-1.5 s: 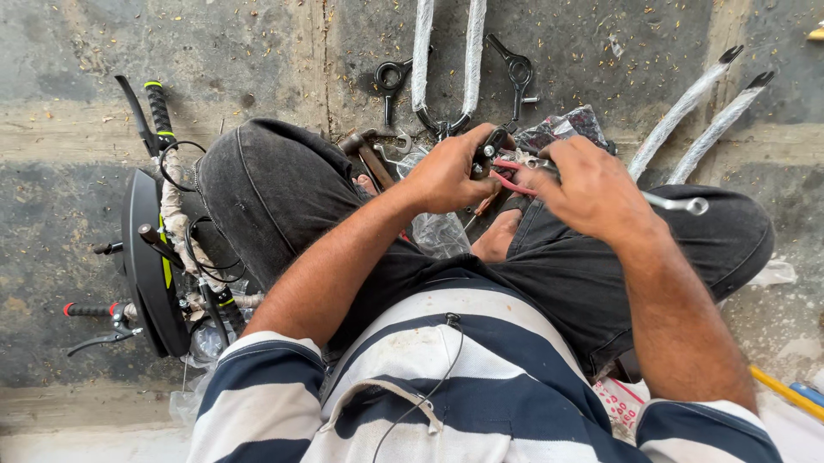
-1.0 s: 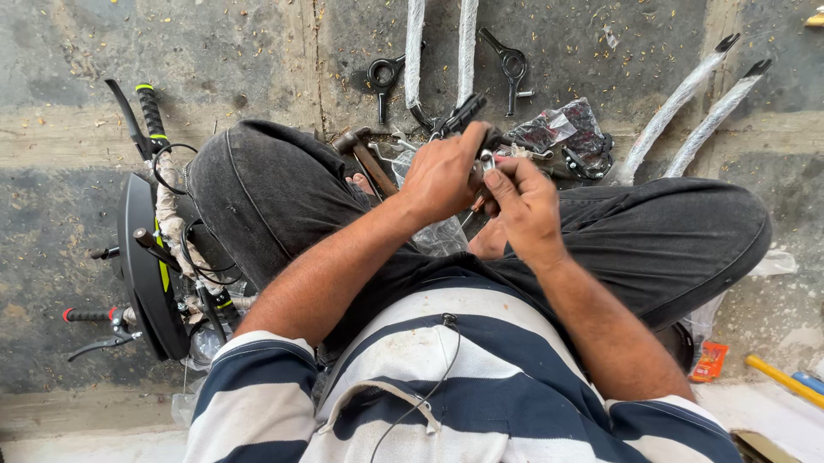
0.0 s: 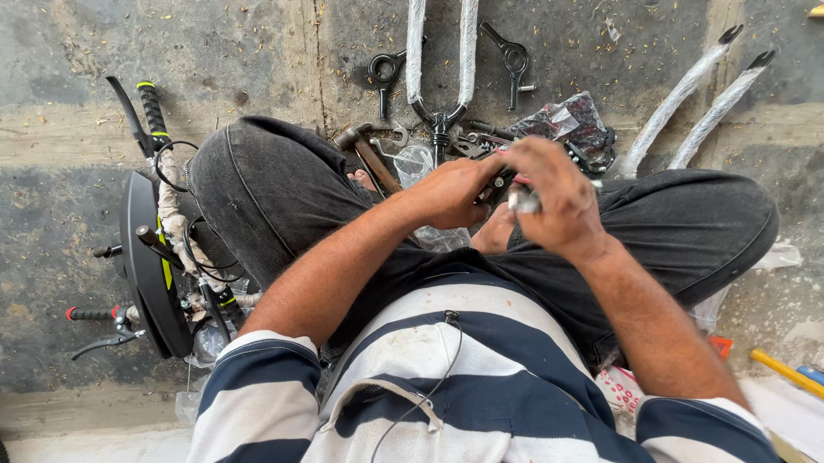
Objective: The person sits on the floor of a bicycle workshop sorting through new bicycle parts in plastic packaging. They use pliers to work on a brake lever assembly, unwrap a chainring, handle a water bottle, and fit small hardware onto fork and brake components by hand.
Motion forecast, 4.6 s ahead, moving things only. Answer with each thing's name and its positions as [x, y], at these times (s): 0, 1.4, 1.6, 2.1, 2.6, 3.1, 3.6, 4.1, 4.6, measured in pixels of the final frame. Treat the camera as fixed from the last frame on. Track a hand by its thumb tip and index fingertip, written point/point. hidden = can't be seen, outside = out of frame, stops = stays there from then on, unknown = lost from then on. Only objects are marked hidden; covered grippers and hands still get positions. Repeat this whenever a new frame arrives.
black brake caliper: [493, 184] [459, 121] [460, 115] [450, 113] [448, 108] [451, 108] [444, 106] [452, 115] [456, 107]
silver socket wrench: [547, 195] [590, 102] [601, 134] [606, 115] [603, 115] [622, 105] [601, 109] [600, 106] [602, 136]
left hand: [484, 210]/[502, 164] [493, 132]/[493, 126] [499, 136]/[497, 126] [499, 134]/[497, 119] [507, 123]/[504, 108] [514, 134]/[511, 121] [499, 126]/[495, 112] [505, 136]/[502, 126] [502, 124]/[497, 119]
right hand: [512, 189]/[503, 163] [492, 167]/[513, 160] [495, 170]/[511, 160] [501, 160]/[516, 149] [515, 148]/[529, 146] [527, 154]/[532, 147] [511, 153]/[523, 149] [517, 157]/[531, 158] [510, 158]/[524, 165]

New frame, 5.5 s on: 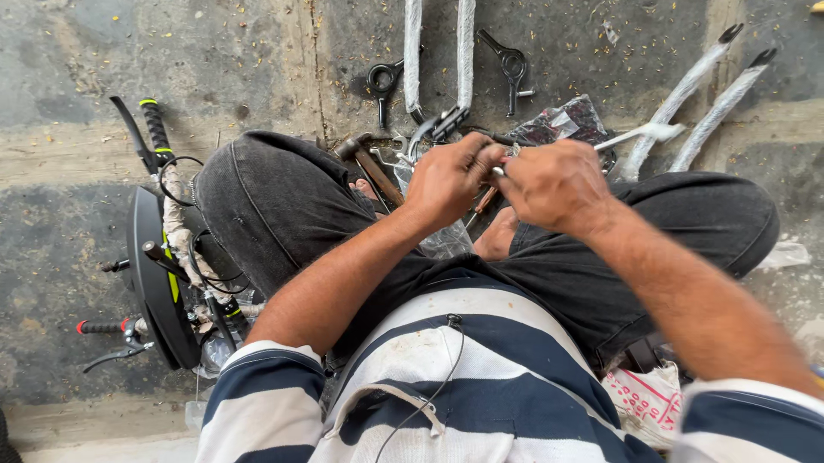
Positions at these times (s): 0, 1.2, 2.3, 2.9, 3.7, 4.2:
black brake caliper: [447, 129] [476, 129] [491, 206] [486, 160] [498, 149] [488, 172]
silver socket wrench: [592, 148] [504, 174] [584, 180] [528, 178] [568, 176] [561, 179]
left hand: [499, 150]/[492, 152] [490, 137]/[489, 129] [476, 212]/[482, 185] [501, 190]/[483, 159] [495, 146]/[507, 155] [490, 141]/[511, 158]
right hand: [502, 179]/[519, 183] [486, 173]/[481, 162] [499, 224]/[523, 217] [498, 174]/[505, 151] [494, 166]/[519, 132] [494, 175]/[511, 151]

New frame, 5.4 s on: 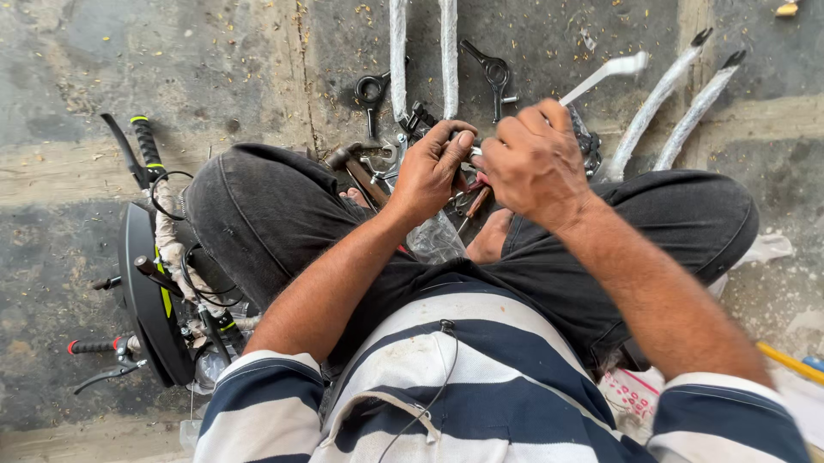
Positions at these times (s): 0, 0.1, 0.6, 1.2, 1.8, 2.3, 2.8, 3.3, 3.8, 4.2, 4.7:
black brake caliper: [422, 127] [421, 126] [427, 126] [457, 160] [457, 159] [446, 144] [417, 131] [423, 138] [428, 132] [451, 143] [434, 147]
silver socket wrench: [564, 103] [554, 88] [566, 109] [532, 166] [507, 164] [537, 171] [543, 109] [546, 162] [560, 184] [540, 126] [493, 146]
left hand: [468, 137]/[474, 135] [467, 139]/[474, 138] [470, 138]/[474, 138] [463, 126]/[472, 147] [458, 127]/[468, 157] [461, 127]/[464, 142] [472, 141]/[466, 147] [471, 149]/[470, 154] [483, 142]/[477, 142] [505, 197]/[487, 187] [477, 190]/[463, 188]
right hand: [486, 164]/[502, 164] [483, 161]/[499, 159] [487, 169]/[504, 168] [496, 169]/[507, 159] [479, 159]/[474, 170] [482, 164]/[490, 165] [482, 169]/[491, 165] [471, 177]/[480, 178] [496, 177]/[499, 179] [521, 123]/[509, 115] [479, 150]/[467, 151]

